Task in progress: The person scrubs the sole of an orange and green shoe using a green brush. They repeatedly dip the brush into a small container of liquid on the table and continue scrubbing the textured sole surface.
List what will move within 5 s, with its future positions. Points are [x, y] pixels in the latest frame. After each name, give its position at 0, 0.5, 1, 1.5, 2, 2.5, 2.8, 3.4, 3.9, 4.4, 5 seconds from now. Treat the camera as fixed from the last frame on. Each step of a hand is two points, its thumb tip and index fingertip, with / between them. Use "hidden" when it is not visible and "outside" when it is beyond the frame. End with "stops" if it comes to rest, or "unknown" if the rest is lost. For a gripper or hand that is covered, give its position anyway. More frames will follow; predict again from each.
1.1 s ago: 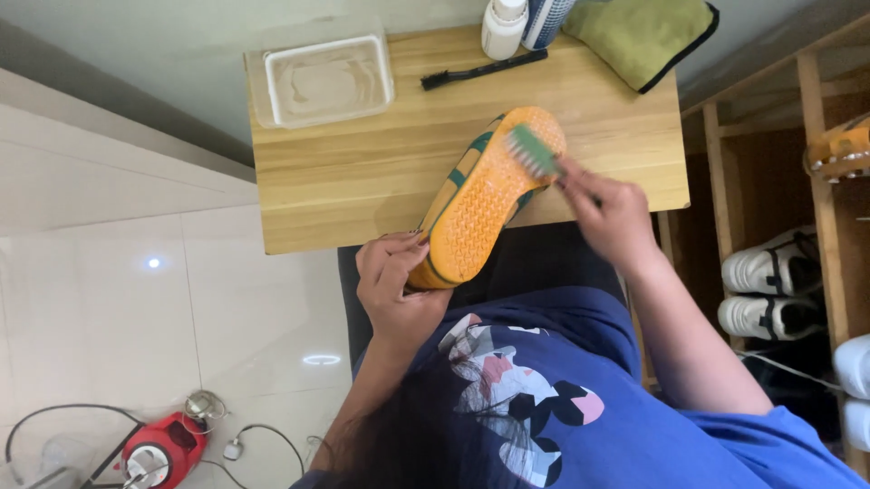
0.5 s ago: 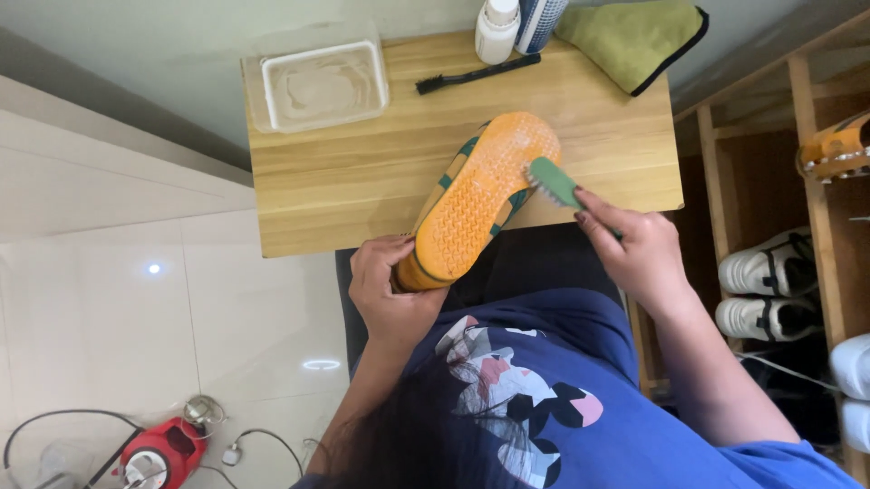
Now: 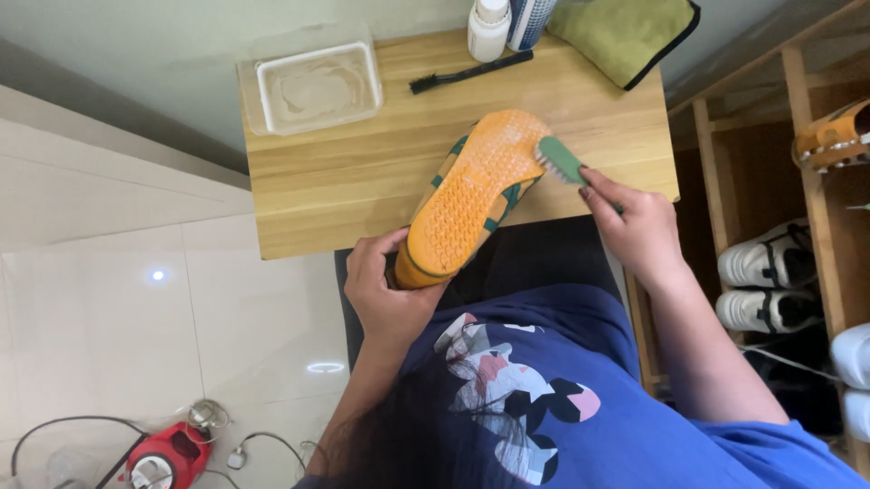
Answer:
orange and green shoe: [473, 197] [474, 195] [472, 197] [473, 197] [470, 194] [471, 198] [474, 200] [474, 197] [473, 197] [469, 190] [475, 174]
green scrub brush: [576, 174] [581, 178] [567, 161] [558, 165] [522, 205] [508, 228] [493, 252] [510, 228] [511, 193] [501, 196] [531, 201]
left hand: [447, 256]/[404, 233] [444, 256]/[408, 236] [441, 254]/[416, 239] [445, 257]/[415, 239] [445, 257]/[410, 236] [447, 254]/[415, 238] [449, 255]/[418, 243] [448, 254]/[412, 241] [444, 250]/[416, 242] [436, 237]/[411, 231] [446, 224]/[417, 216]
right hand: [587, 192]/[581, 170] [593, 193]/[587, 174] [582, 180]/[573, 158] [574, 187]/[566, 162] [542, 226]/[526, 203] [532, 248]/[518, 230] [515, 267]/[496, 244] [533, 246]/[519, 227] [531, 210]/[515, 192] [525, 217]/[507, 196] [551, 224]/[535, 202]

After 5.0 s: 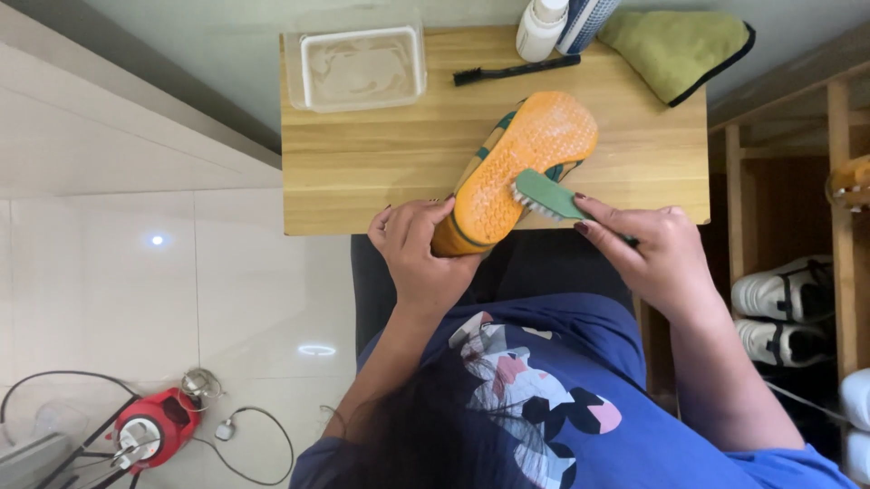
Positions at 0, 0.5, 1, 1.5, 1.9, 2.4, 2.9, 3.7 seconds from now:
green scrub brush: [568, 205] [559, 223] [550, 222] [545, 194] [523, 234] [544, 197] [533, 197] [534, 181]
left hand: [480, 219]/[455, 207] [483, 220]/[453, 210] [485, 222]/[455, 214] [480, 225]/[448, 214] [484, 224]/[446, 215] [483, 232]/[442, 216] [481, 245]/[435, 218] [481, 254]/[432, 215]
right hand: [586, 230]/[573, 206] [582, 245]/[570, 221] [568, 244]/[557, 219] [557, 221]/[553, 196] [540, 247]/[532, 229] [554, 221]/[548, 196] [542, 217]/[548, 213] [539, 201]/[538, 179]

